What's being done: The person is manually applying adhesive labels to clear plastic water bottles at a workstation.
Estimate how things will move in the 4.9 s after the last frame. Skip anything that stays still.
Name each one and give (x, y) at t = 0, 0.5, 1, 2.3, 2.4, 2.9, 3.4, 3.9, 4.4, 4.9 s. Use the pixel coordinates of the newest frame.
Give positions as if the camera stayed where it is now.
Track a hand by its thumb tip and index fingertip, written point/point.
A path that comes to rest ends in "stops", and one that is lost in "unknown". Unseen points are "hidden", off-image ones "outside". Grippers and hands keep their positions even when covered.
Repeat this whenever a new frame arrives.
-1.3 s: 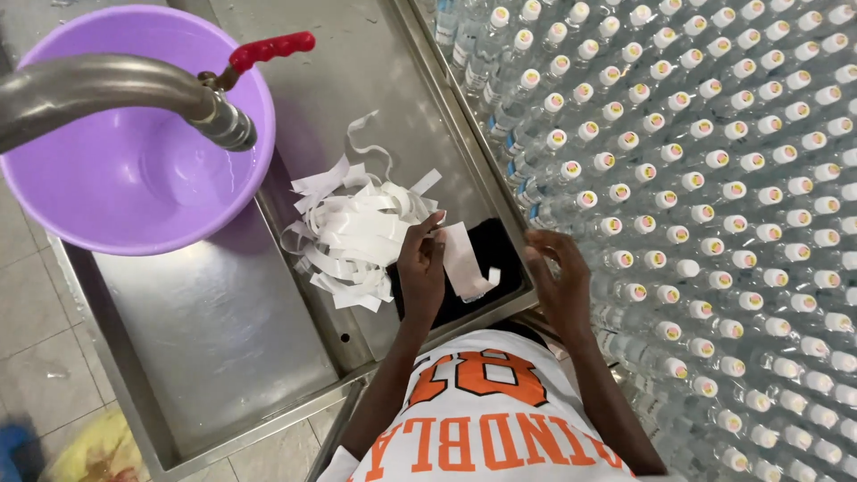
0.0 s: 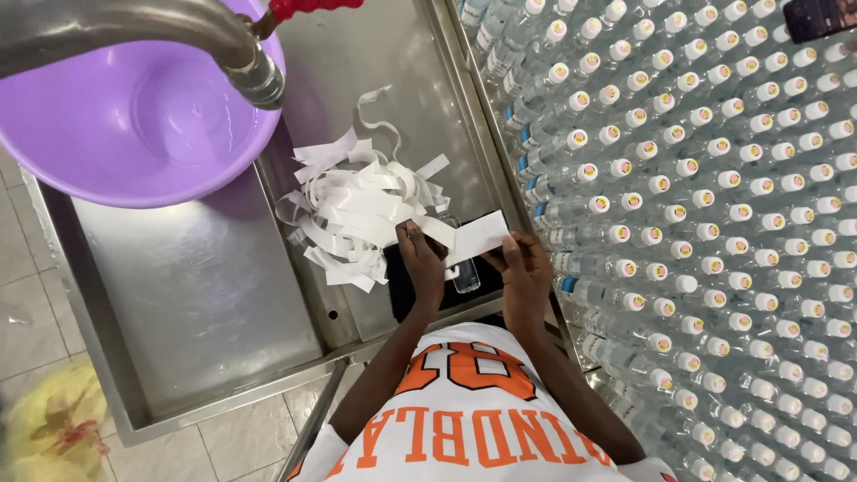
white and blue adhesive label: (478, 237) (532, 218) (520, 206) (483, 231) (488, 231) (474, 263) (467, 275) stops
white label backing strip: (437, 233) (405, 230) hidden hidden hidden hidden hidden hidden hidden hidden
left hand: (409, 226)/(426, 228) (353, 215)/(361, 214) (376, 202)/(363, 193) (468, 250)/(457, 221) (466, 265)/(451, 253) (454, 272)/(445, 268) (450, 282)/(446, 286) stops
right hand: (512, 241)/(508, 238) (589, 226)/(585, 221) (562, 209)/(554, 204) (494, 234)/(494, 238) (496, 235)/(499, 237) (482, 260)/(488, 262) (476, 269)/(482, 279) stops

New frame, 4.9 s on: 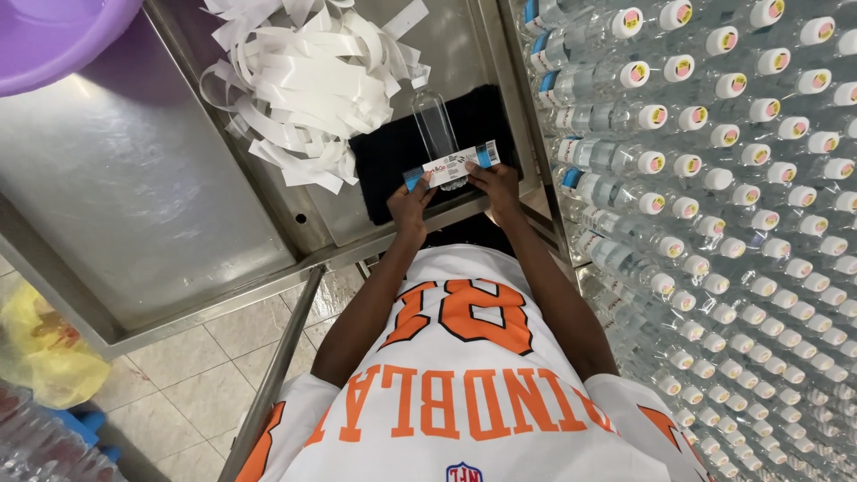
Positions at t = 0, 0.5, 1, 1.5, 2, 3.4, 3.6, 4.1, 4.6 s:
clear plastic water bottle: (437, 133) (437, 133) (439, 132) (445, 132) (442, 102) (401, 149) (408, 160) (425, 199) (393, 216)
white and blue adhesive label: (451, 166) (451, 165) (458, 159) (455, 156) (453, 142) (447, 137) (446, 136) (454, 167) (426, 203)
left hand: (429, 173)/(425, 175) (434, 167)/(429, 171) (437, 164)/(434, 167) (438, 162)/(434, 163) (436, 147)/(435, 145) (378, 103)/(346, 90) (388, 109)/(366, 95) (392, 132)/(377, 97) (312, 151)/(353, 83)
right hand: (463, 159)/(475, 172) (456, 158)/(469, 170) (440, 170)/(472, 151) (444, 161)/(481, 147) (455, 157)/(472, 132) (445, 181)/(517, 135) (427, 192)/(442, 156) (440, 189)/(456, 125) (454, 243)/(466, 176)

